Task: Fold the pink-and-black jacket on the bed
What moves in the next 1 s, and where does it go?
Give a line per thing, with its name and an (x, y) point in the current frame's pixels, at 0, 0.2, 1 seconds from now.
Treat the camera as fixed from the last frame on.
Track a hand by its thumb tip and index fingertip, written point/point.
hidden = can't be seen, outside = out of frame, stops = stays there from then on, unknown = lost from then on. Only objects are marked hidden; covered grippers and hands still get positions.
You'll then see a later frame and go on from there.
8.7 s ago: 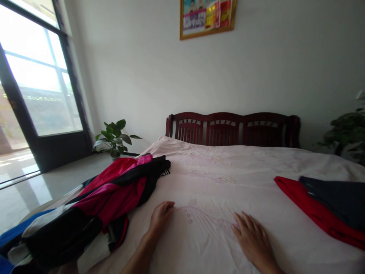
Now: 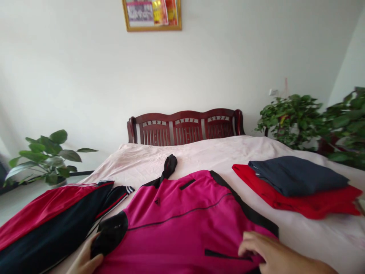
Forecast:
pink-and-black jacket: (182, 225) (181, 223) (192, 215)
left hand: (107, 244)/(104, 224) (108, 232)/(106, 218) (173, 194)/(174, 191)
right hand: (261, 254)/(240, 250) (236, 214)/(225, 208) (211, 211)/(206, 205)

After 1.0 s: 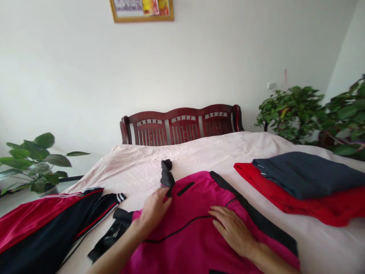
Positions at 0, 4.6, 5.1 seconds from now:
pink-and-black jacket: (191, 227) (189, 244) (185, 258)
right hand: (213, 221)/(207, 213) (256, 218)/(255, 211) outside

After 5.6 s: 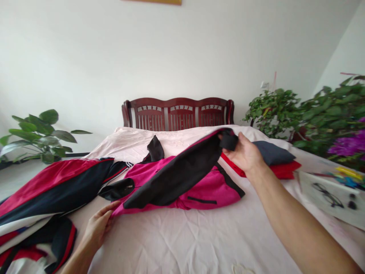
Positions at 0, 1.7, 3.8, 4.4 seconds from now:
pink-and-black jacket: (174, 184) (177, 191) (177, 198) (179, 195)
left hand: (117, 210)/(119, 203) (137, 224)/(135, 221) (168, 219)/(179, 210) (132, 199)/(134, 198)
right hand: (230, 134)/(220, 136) (243, 191)/(238, 189) (190, 165)/(189, 165) (225, 191)/(216, 189)

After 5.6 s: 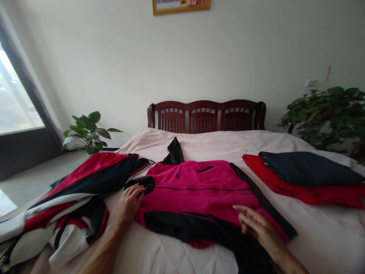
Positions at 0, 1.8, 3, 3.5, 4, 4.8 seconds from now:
pink-and-black jacket: (200, 199) (194, 201) (193, 187) stops
left hand: (143, 194)/(146, 189) (133, 236)/(141, 230) (150, 187)/(149, 189) (150, 187)/(149, 189) (150, 187)/(149, 189) (148, 186)/(146, 188)
right hand: (240, 214)/(233, 207) (279, 239)/(259, 230) (229, 185)/(227, 185) (203, 183)/(205, 184) (227, 265)/(207, 246) (232, 181)/(229, 178)

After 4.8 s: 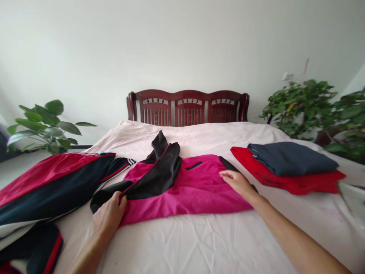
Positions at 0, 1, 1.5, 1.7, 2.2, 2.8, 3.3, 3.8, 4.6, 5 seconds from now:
pink-and-black jacket: (180, 189) (183, 190) (185, 189) (185, 189) (185, 190) (189, 188) (184, 188) (181, 188) stops
left hand: (125, 195)/(123, 196) (172, 207)/(172, 188) (169, 218)/(175, 199) (155, 193)/(160, 192) (158, 167)/(157, 167) (151, 207)/(162, 195) (121, 204)/(131, 192) stops
right hand: (223, 178)/(219, 175) (238, 184)/(239, 184) (204, 197)/(199, 184) (205, 196)/(202, 184) (205, 196)/(202, 183) (203, 183)/(198, 176) (197, 164)/(194, 162) (223, 178)/(226, 178) (240, 177)/(236, 183) (238, 177)/(235, 180)

